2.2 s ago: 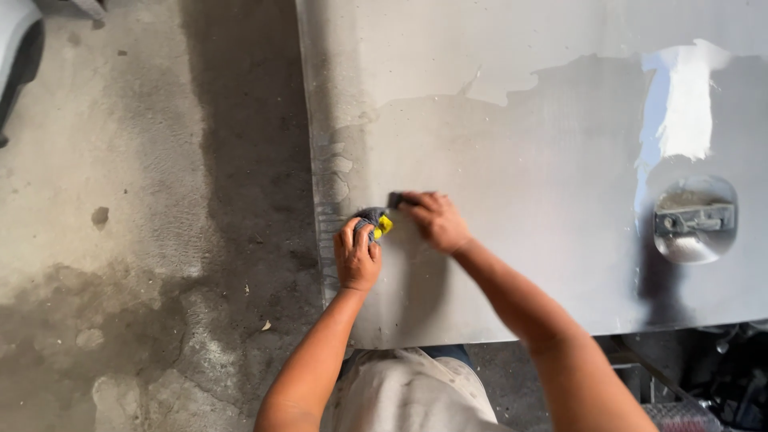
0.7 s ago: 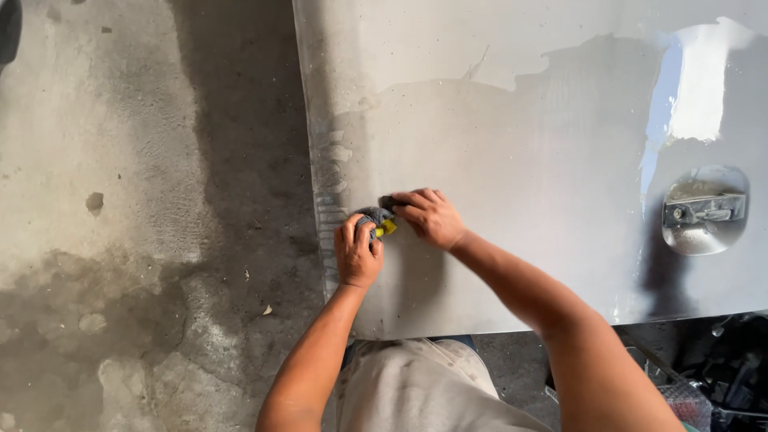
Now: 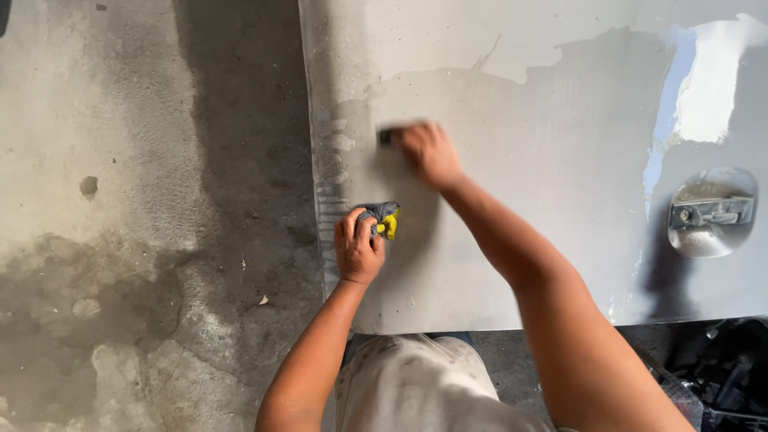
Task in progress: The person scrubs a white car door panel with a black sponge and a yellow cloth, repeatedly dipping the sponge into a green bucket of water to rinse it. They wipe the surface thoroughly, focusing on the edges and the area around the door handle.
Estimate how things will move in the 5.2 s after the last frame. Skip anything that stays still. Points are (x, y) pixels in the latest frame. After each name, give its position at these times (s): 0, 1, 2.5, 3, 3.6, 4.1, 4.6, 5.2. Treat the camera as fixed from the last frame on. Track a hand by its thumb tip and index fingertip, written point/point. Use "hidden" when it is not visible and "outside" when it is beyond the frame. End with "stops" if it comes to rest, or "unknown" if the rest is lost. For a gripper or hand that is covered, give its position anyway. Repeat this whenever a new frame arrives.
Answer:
yellow and grey cloth: (380, 221) (378, 224) (378, 226) (375, 222) (361, 230) (367, 233) (384, 247) (379, 246)
small black sanding sponge: (389, 137) (400, 207) (401, 201) (386, 192) (374, 192) (396, 247) (417, 215) (404, 253)
left hand: (374, 233)/(372, 218) (373, 232)/(371, 220) (389, 228)/(370, 222) (381, 229)/(367, 223) (365, 237)/(353, 235) (367, 235)/(357, 235) (385, 249)/(373, 247) (379, 245)/(368, 246)
right hand: (406, 148)/(398, 140) (422, 215)/(412, 204) (421, 213)/(412, 206) (405, 204)/(395, 196) (395, 202)/(379, 197) (417, 261)/(405, 252) (440, 232)/(430, 221) (412, 269)/(405, 259)

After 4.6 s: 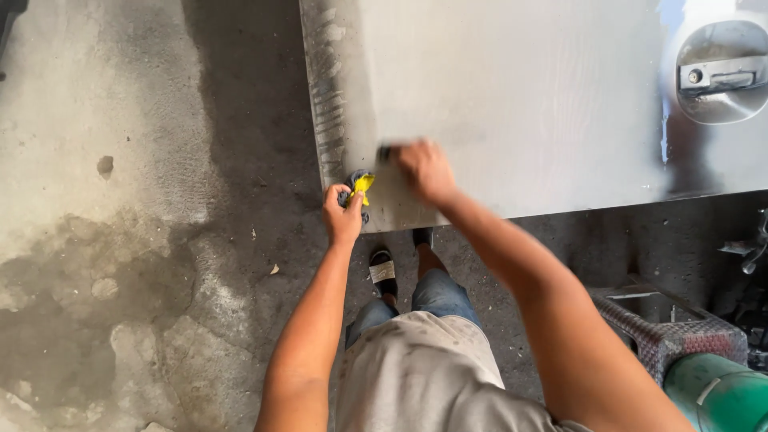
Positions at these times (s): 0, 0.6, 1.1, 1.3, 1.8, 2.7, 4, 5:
yellow and grey cloth: (359, 190) (355, 192) (356, 186) (358, 187) (371, 169) (373, 139) (372, 140) (383, 151)
small black sanding sponge: (389, 154) (377, 190) (384, 186) (441, 171) (423, 154) (364, 62) (410, 51) (372, 95)
left hand: (361, 192)/(349, 191) (356, 191)/(344, 193) (356, 187)/(345, 189) (358, 188)/(346, 190) (377, 176)/(365, 172) (380, 142)/(370, 137) (379, 148)/(368, 141) (387, 163)/(378, 152)
right hand: (413, 170)/(402, 158) (386, 207)/(378, 195) (394, 200)/(388, 194) (450, 185)/(441, 178) (440, 162)/(434, 165) (385, 73)/(374, 60) (419, 72)/(408, 58) (384, 111)/(372, 100)

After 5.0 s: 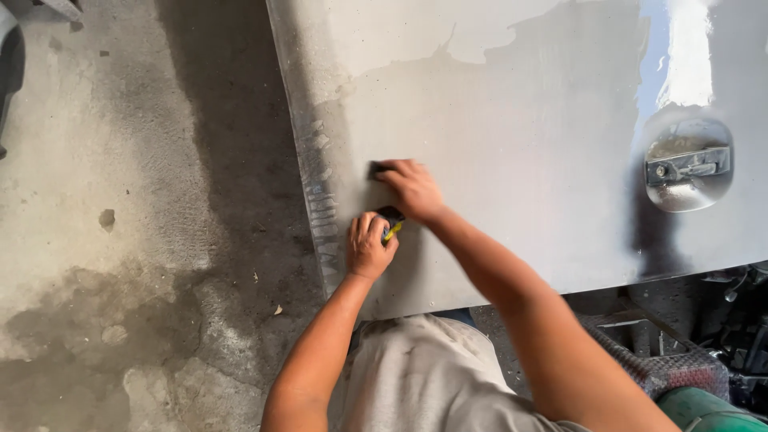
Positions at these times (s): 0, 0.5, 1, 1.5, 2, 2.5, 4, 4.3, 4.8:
yellow and grey cloth: (389, 223) (392, 226) (386, 228) (391, 224) (392, 228) (380, 224) (381, 222) (377, 230) (374, 231)
small black sanding sponge: (378, 170) (363, 148) (377, 134) (355, 76) (387, 77) (441, 114) (403, 132) (404, 256) (404, 262)
left hand: (392, 235)/(384, 225) (395, 241)/(387, 230) (390, 241)/(383, 234) (395, 235)/(387, 229) (394, 240)/(385, 232) (382, 231)/(373, 228) (377, 229)/(371, 232) (369, 232)/(367, 235) (366, 231)/(365, 233)
right hand: (389, 186)/(378, 175) (385, 162)/(374, 151) (392, 152)/(390, 150) (365, 87)/(358, 81) (402, 90)/(388, 83) (455, 125)/(444, 122) (415, 144)/(406, 136) (420, 268)/(408, 255) (425, 266)/(404, 255)

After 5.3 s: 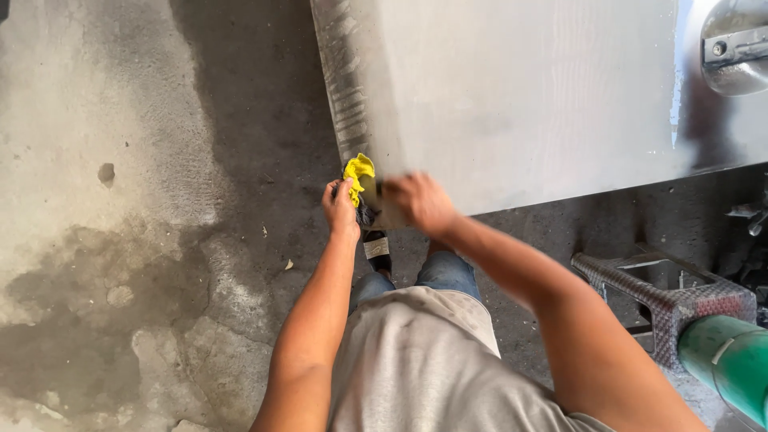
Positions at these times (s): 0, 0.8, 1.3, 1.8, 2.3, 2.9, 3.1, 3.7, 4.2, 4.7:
yellow and grey cloth: (358, 181) (361, 184) (357, 180) (362, 177) (349, 171) (365, 153) (368, 149) (371, 152) stops
small black sanding sponge: (385, 188) (419, 164) (390, 196) (394, 206) (374, 196) (345, 123) (328, 32) (328, 16) (337, 9) (318, 8)
left hand: (348, 180)/(347, 183) (354, 180)/(352, 183) (356, 180)/(352, 183) (360, 179)/(355, 182) (350, 178)/(344, 183) (372, 165)/(363, 156) (374, 163)/(364, 156) (376, 162)/(366, 154) (383, 154)/(369, 154) (382, 156)/(370, 154)
right hand: (402, 207)/(381, 192) (438, 172)/(417, 161) (409, 202)/(389, 199) (416, 219)/(393, 207) (396, 204)/(375, 191) (364, 133)/(346, 121) (343, 42)/(326, 32) (342, 35)/(327, 24) (350, 20)/(337, 8) (327, 20)/(319, 19)

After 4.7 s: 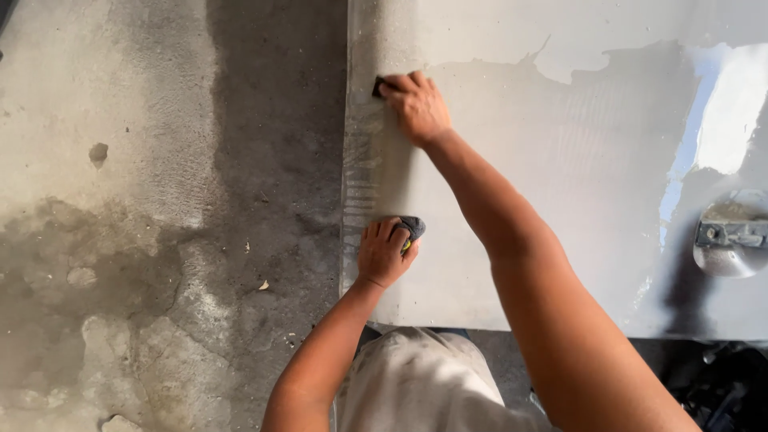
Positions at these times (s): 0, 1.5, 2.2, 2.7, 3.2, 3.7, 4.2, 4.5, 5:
yellow and grey cloth: (410, 230) (385, 251) (383, 246) (387, 249) (374, 188) (409, 254) (399, 312) (439, 338) outside
small black sanding sponge: (382, 88) (386, 224) (374, 169) (389, 194) (393, 273) (465, 221) (440, 291) (459, 341) outside
left hand: (415, 238)/(405, 234) (391, 263)/(379, 262) (389, 261)/(379, 260) (393, 262)/(382, 260) (375, 202)/(370, 188) (424, 271)/(430, 251) (406, 326)/(414, 310) (448, 341)/(447, 326) outside
right hand: (388, 101)/(380, 96) (407, 234)/(389, 224) (389, 173)/(373, 166) (413, 202)/(391, 196) (414, 287)/(397, 270) (466, 238)/(466, 222) (445, 307)/(444, 289) (460, 344)/(460, 328) outside

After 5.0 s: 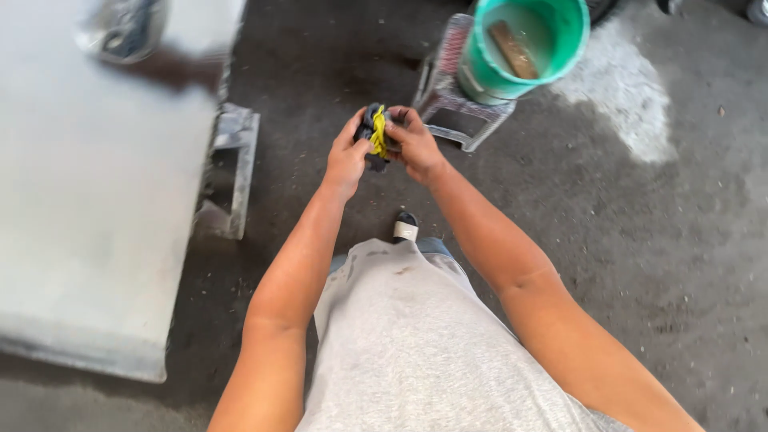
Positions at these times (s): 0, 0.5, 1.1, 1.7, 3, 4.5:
yellow and grey cloth: (376, 134) (517, 2) outside outside (508, 48) outside
small black sanding sponge: (391, 127) outside outside (538, 35) (520, 59) outside
left hand: (368, 145)/(366, 111) (500, 4)/outside (510, 5)/outside (539, 3)/outside (499, 42)/(500, 34) outside
right hand: (386, 125)/(387, 116) outside outside (532, 38)/(540, 36) (517, 58)/(527, 52) outside

